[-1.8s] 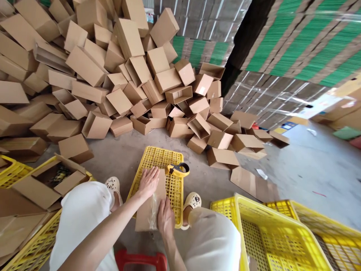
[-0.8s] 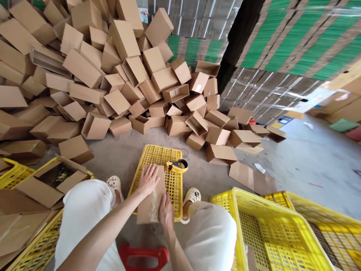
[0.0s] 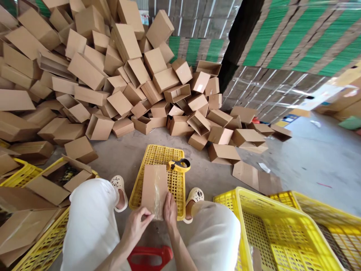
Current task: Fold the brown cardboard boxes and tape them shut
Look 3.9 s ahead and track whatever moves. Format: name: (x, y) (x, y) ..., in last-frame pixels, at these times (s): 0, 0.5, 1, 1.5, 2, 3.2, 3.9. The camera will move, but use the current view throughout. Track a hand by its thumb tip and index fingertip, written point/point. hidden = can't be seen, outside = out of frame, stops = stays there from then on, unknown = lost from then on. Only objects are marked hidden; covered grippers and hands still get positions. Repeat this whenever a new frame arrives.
left hand: (152, 213)/(149, 219) (152, 211)/(151, 193) (153, 184)/(153, 173) (151, 167)/(153, 164) (153, 174)/(153, 165) (150, 173)/(150, 171) (148, 188)/(151, 180)

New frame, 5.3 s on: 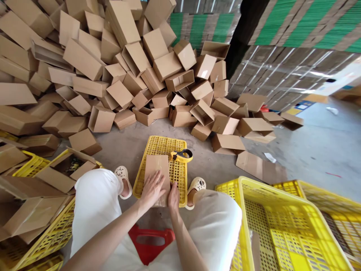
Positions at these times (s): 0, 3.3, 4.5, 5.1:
taped brown cardboard box: (156, 181) (163, 160) (161, 184) (160, 195)
left hand: (162, 189)/(165, 177) (161, 145)/(157, 137) (154, 156)/(157, 164) (152, 204)/(149, 189)

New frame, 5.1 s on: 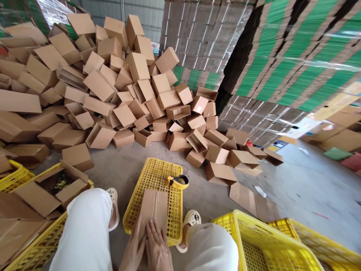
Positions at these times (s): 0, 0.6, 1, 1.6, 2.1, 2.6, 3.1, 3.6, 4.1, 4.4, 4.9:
left hand: (141, 236)/(140, 216) (143, 230)/(141, 214) (142, 227)/(144, 211) (154, 187)/(151, 193) (148, 204)/(149, 188) (148, 196)/(150, 190) (150, 194)/(151, 188) (146, 209)/(149, 191) (149, 223)/(155, 207) (158, 199)/(162, 189) (154, 221)/(162, 207)
right hand: (147, 240)/(144, 223) (151, 192)/(152, 185) (147, 227)/(148, 212) (159, 229)/(159, 217) (162, 220)/(166, 212) (162, 220)/(165, 213) (161, 220)/(163, 213) (162, 220)/(165, 212) (161, 220)/(165, 212) (163, 219)/(164, 212) (167, 219)/(164, 213)

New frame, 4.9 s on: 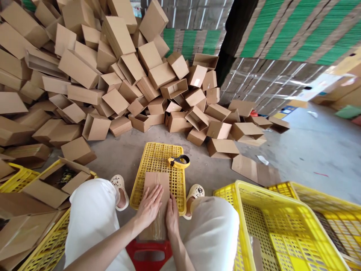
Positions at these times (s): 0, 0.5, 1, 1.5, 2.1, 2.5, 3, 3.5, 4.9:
taped brown cardboard box: (155, 205) (154, 204) (154, 205) (155, 205) (154, 205) (154, 205) (154, 205) (154, 205) (152, 191)
left hand: (159, 201)/(165, 189) (157, 235)/(165, 218) (158, 177)/(161, 171) (157, 182)/(159, 172) (155, 200)/(159, 185) (156, 215)/(161, 198) (161, 178)/(163, 169) (158, 238)/(167, 219) (138, 190)/(129, 181)

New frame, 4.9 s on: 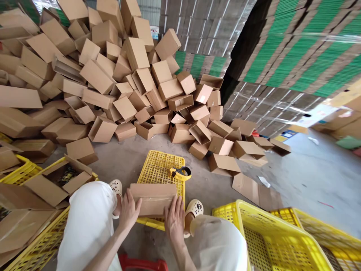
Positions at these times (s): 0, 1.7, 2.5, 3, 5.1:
left hand: (138, 197)/(130, 186) (134, 187)/(136, 183) (142, 193)/(137, 185) (132, 189)/(134, 188) unknown
right hand: (168, 206)/(172, 198) (138, 199)/(138, 187) (175, 200)/(174, 196) (184, 202)/(179, 200) (178, 199)/(179, 195)

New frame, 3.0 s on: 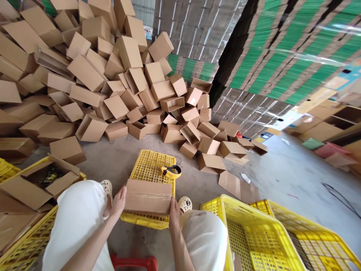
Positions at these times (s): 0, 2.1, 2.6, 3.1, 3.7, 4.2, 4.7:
taped brown cardboard box: (148, 198) (148, 197) (150, 194) (153, 194) stops
right hand: (173, 197)/(169, 195) (168, 194)/(170, 191) (172, 197)/(170, 194) (171, 198)/(168, 187) (163, 189)/(172, 176) (164, 189)/(171, 179) (164, 189)/(171, 179)

